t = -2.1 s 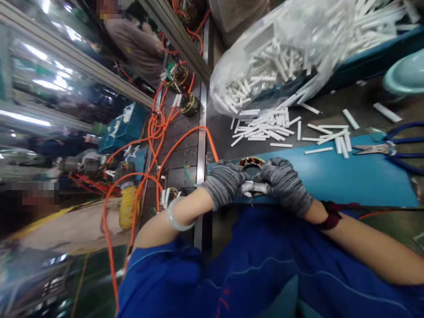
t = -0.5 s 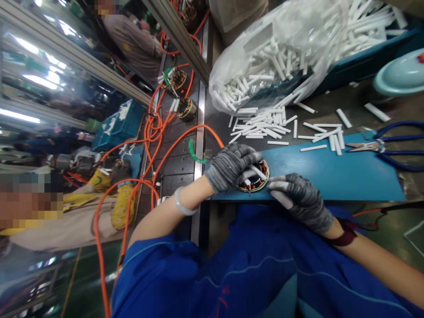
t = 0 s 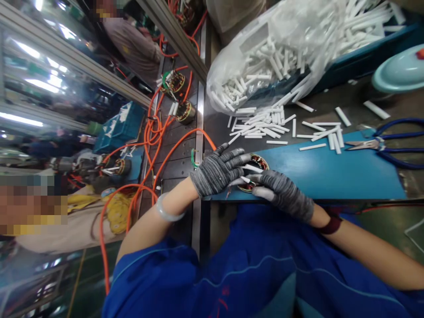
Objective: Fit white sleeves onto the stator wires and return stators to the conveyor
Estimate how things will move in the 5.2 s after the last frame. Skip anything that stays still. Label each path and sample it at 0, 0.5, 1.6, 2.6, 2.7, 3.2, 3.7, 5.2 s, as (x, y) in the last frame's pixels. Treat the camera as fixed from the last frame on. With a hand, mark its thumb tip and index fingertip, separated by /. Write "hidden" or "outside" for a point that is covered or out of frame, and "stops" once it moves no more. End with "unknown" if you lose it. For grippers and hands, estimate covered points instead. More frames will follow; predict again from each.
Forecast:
copper-wound stator with orange cord: (253, 172) (255, 174) (246, 162) (245, 156) (245, 157) (243, 156) (243, 157) (167, 173)
white sleeve: (313, 147) (313, 147) (313, 147) hidden hidden (295, 170) (269, 173) (190, 179)
left hand: (242, 178)/(249, 173) (251, 178)/(252, 172) (241, 177)/(239, 162) (264, 179)/(258, 159) (257, 179)/(254, 164) (254, 176)/(258, 170) (253, 177)/(261, 171) (181, 179)/(178, 173)
right hand: (253, 189)/(246, 180) (256, 179)/(257, 179) (267, 191)/(266, 177) (302, 152)/(301, 146) (306, 148)/(304, 148) (289, 171)/(286, 167) (269, 167)/(269, 185) (306, 164)/(302, 162)

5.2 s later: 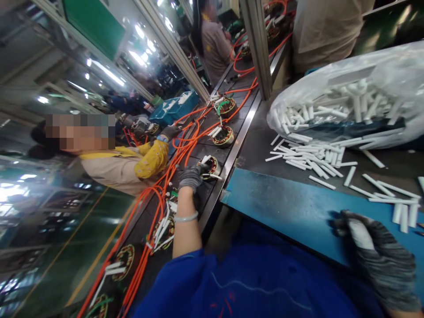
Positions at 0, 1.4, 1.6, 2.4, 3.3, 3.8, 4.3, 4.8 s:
copper-wound stator with orange cord: (209, 167) (183, 189) stops
copper-wound stator with orange cord: (223, 136) hidden (264, 190) (264, 193) (264, 192) (268, 195) (272, 196) (272, 199)
right hand: (350, 221)/(344, 217) (326, 222)/(317, 214) (294, 216)/(288, 205) (286, 214)/(273, 197) (265, 196)/(262, 195) (300, 211)/(295, 201) (272, 216)/(270, 205) (273, 206)/(268, 203)

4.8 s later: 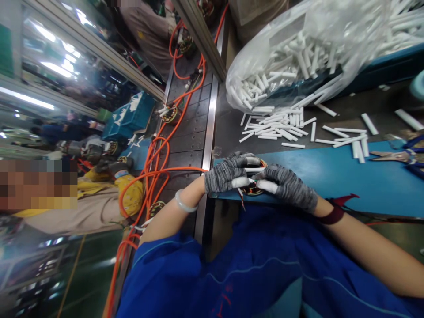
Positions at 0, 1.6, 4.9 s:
copper-wound stator with orange cord: (254, 176) (253, 163) (147, 205)
copper-wound stator with orange cord: (170, 114) (170, 114) (175, 153)
left hand: (250, 181)/(264, 172) (270, 177)/(262, 154) (198, 150)/(193, 148)

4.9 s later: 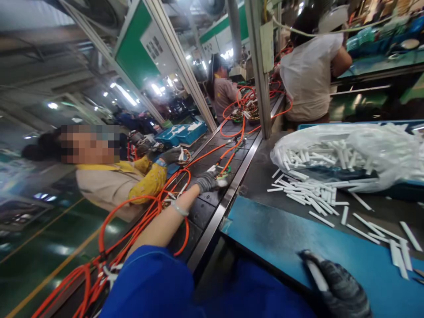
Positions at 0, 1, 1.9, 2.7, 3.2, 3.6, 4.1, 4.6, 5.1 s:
copper-wound stator with orange cord: (223, 178) (286, 236) (296, 242) (293, 241) (292, 241) (293, 242) (298, 240) (296, 238) (300, 243)
left hand: (229, 181)/(225, 178) (263, 238)/(262, 222) (278, 233)/(277, 233) (280, 238)/(278, 240) (287, 249)/(271, 245) (292, 259)/(301, 228) (293, 256)/(301, 244) (286, 245)/(299, 236) (293, 257)/(301, 238)
right hand: (317, 271)/(302, 255) (296, 249)/(283, 243) (307, 256)/(290, 237) (284, 241)/(300, 253) (280, 247)/(283, 244) (326, 265)/(324, 249) (314, 261)/(299, 248) (293, 252)/(289, 255) (294, 254)/(298, 244)

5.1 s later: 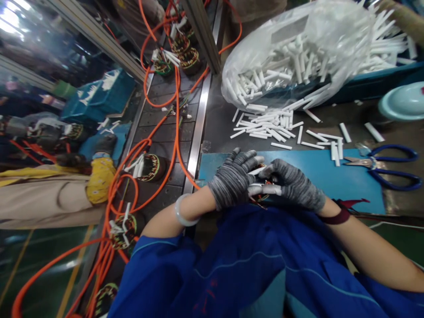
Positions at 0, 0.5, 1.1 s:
copper-wound stator with orange cord: (260, 182) (259, 172) (257, 170)
white sleeve: (311, 146) (301, 160) (284, 181)
left hand: (261, 188)/(265, 171) (262, 162)/(264, 157) (246, 185)/(250, 179)
right hand: (260, 187)/(263, 177) (308, 145)/(308, 144) (292, 184)/(284, 176)

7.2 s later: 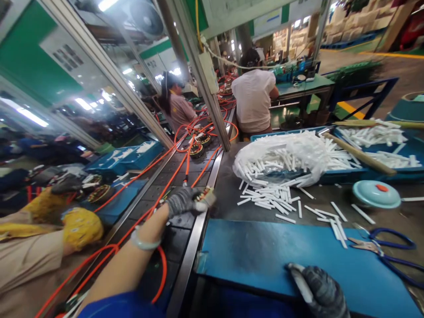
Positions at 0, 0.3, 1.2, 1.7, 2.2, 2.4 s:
copper-wound stator with orange cord: hidden (249, 247) (262, 244) stops
right hand: (312, 276)/(291, 264) (290, 267)/(278, 255) (287, 261)/(278, 236) (282, 263)/(270, 242) (262, 247)/(261, 245) (269, 250)/(261, 243)

